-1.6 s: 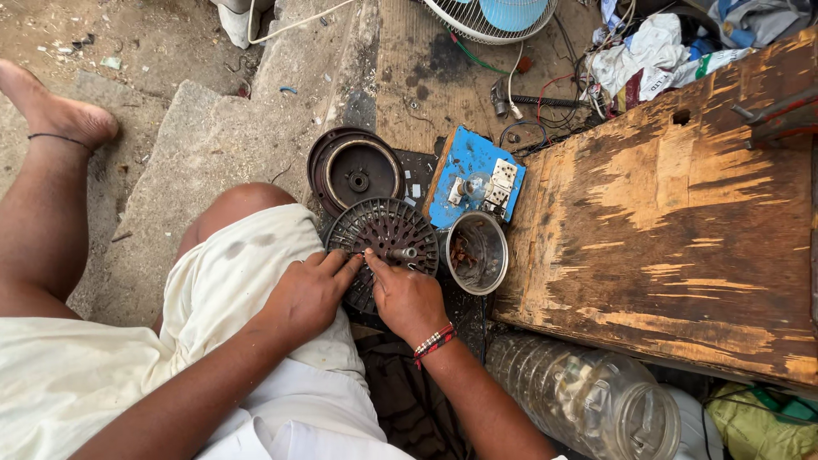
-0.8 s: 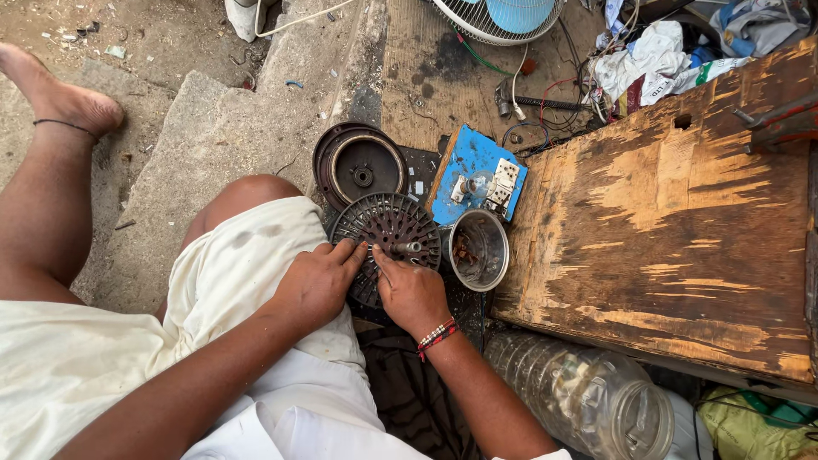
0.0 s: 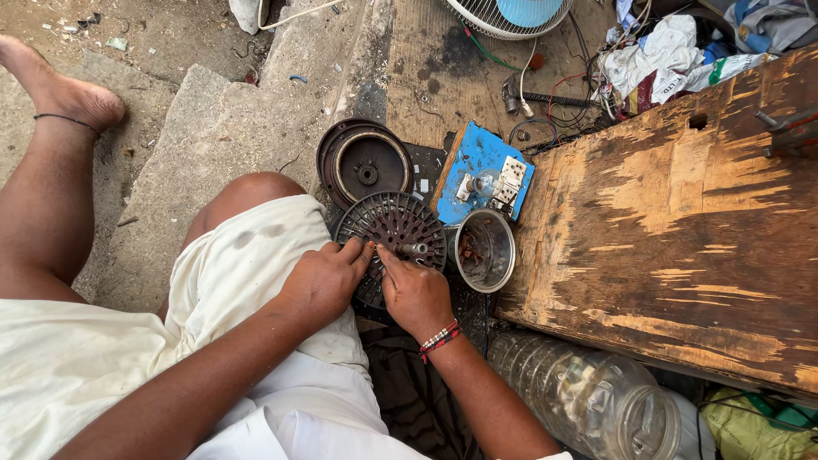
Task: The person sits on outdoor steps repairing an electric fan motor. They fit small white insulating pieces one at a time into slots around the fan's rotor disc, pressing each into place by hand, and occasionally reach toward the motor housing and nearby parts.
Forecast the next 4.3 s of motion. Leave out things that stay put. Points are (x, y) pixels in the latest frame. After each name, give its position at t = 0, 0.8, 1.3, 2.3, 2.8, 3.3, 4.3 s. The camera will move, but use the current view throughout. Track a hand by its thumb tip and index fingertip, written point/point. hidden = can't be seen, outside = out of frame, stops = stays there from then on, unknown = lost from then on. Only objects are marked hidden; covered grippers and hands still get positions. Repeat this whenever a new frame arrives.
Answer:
small white insulating piece: hidden hidden hidden (381, 187) (325, 318) (331, 315) (328, 301)
left hand: (350, 279)/(370, 242) (300, 269)/(307, 243) (224, 254)/(228, 230) (320, 248)/(343, 255) (332, 294)/(334, 299) (322, 310)/(317, 302) (320, 305)/(318, 307)
right hand: (385, 272)/(379, 247) (433, 150)/(430, 146) (412, 160)/(410, 157) (394, 195)/(387, 184) (329, 327)/(321, 330) (346, 303)/(340, 298) (338, 296)/(337, 293)

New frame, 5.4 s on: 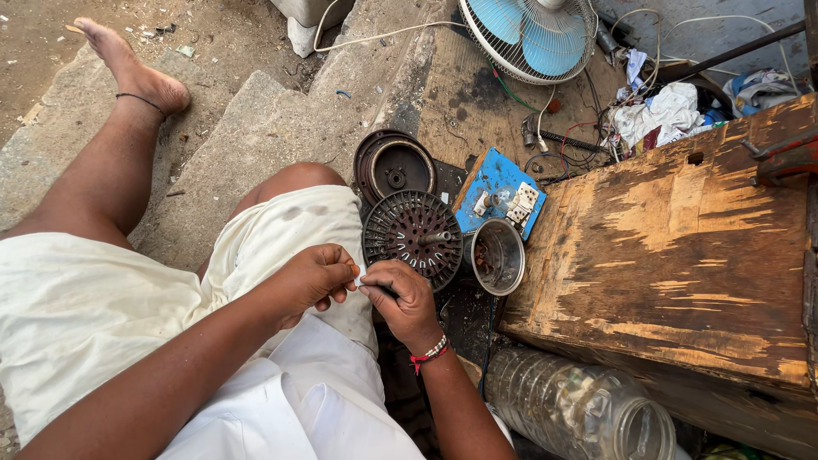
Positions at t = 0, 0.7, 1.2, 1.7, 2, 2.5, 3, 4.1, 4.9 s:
small white insulating piece: (359, 276) (364, 276) (366, 278) (370, 277) (372, 279) (369, 277) (364, 280) (363, 287) (371, 297)
left hand: (356, 270)/(350, 275) (360, 268)/(354, 277) (362, 276)/(359, 279) (362, 279)/(361, 280) (363, 281)/(359, 282) (361, 279)/(361, 283) (357, 287)/(356, 287) (353, 287)/(352, 290) (362, 296)/(363, 296)
right hand: (363, 289)/(367, 281) (366, 289)/(375, 282) (364, 289)/(374, 281) (371, 285)/(375, 282) (371, 292)/(376, 287) (377, 288)/(381, 271) (371, 283)/(370, 278) (371, 287)/(373, 280) (373, 306)/(371, 292)

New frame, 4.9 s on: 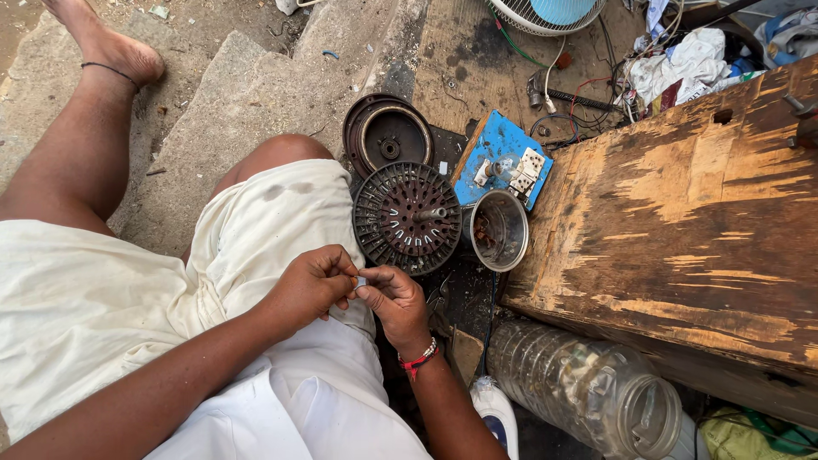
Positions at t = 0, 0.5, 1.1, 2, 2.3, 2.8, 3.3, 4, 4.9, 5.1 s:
small white insulating piece: (360, 281) (379, 275) (416, 264) (431, 263) (411, 257) (388, 263) (395, 231) (377, 221) hidden hidden
left hand: (351, 281)/(352, 280) (370, 281)/(372, 277) (406, 245)/(410, 217) (421, 227)/(419, 209) (401, 245)/(405, 238) (381, 262)/(382, 258) (368, 235)/(378, 225) (375, 223)/(382, 218) stops
right hand: (363, 290)/(361, 276) (383, 281)/(382, 270) (419, 271)/(421, 260) (433, 272)/(436, 259) (412, 266)/(414, 255) (388, 271)/(390, 257) (395, 236)/(400, 228) (382, 227)/(383, 217) stops

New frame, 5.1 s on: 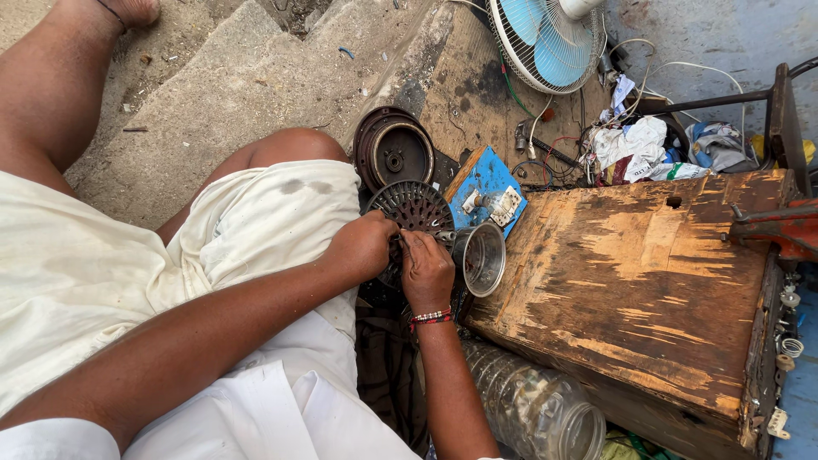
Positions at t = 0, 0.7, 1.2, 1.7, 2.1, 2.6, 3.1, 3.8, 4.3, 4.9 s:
left hand: (386, 239)/(398, 232) (382, 245)/(394, 240) (381, 245)/(392, 241) (379, 251)/(397, 234) (382, 260)/(399, 239) (380, 254)/(400, 236) (382, 258)/(404, 236) (386, 247)/(404, 236) stops
right hand: (405, 241)/(404, 230) (405, 244)/(402, 232) (406, 248)/(402, 233) (411, 262)/(411, 237) (410, 264)/(409, 238) (413, 263)/(410, 234) (412, 265)/(409, 239) (408, 255)/(412, 239) (408, 243)/(413, 237) (402, 251)/(407, 241)

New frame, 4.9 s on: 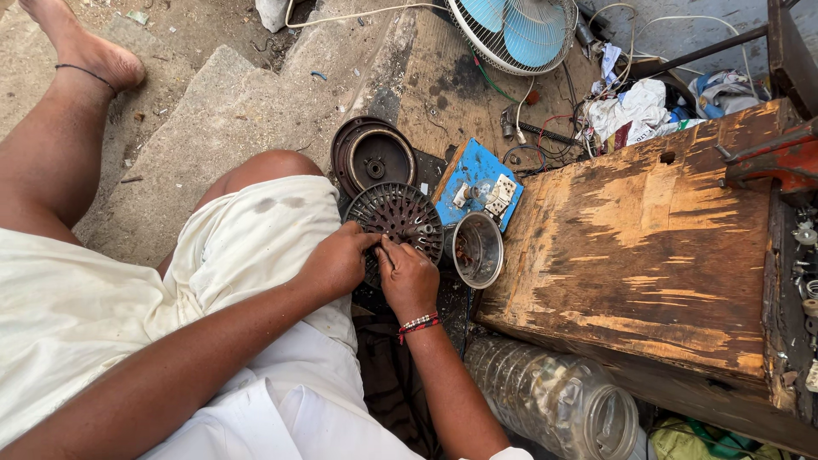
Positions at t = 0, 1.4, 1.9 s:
left hand: (364, 250)/(379, 236) (343, 232)/(355, 220) (342, 223)/(356, 213)
right hand: (378, 251)/(381, 240) (438, 172)/(435, 167) (427, 174)/(428, 175)

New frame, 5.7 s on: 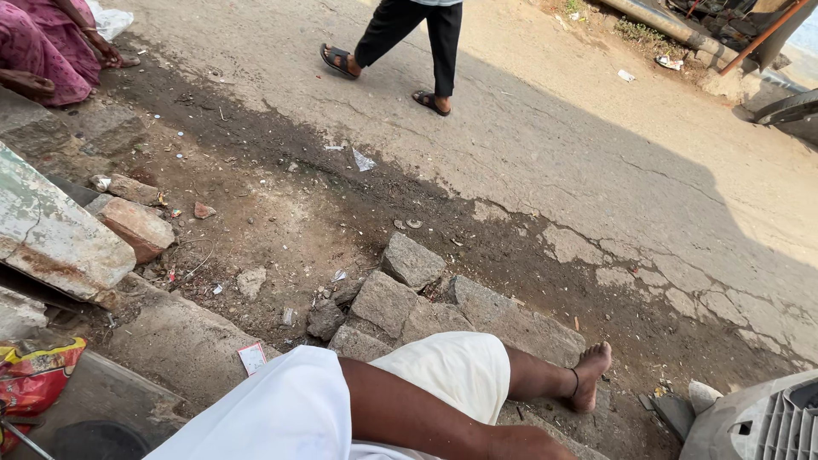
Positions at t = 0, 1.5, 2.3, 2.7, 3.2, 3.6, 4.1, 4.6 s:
left hand: (606, 407)/(595, 378) outside outside outside outside outside outside outside
right hand: (549, 440)/(547, 440) outside outside outside outside outside outside outside

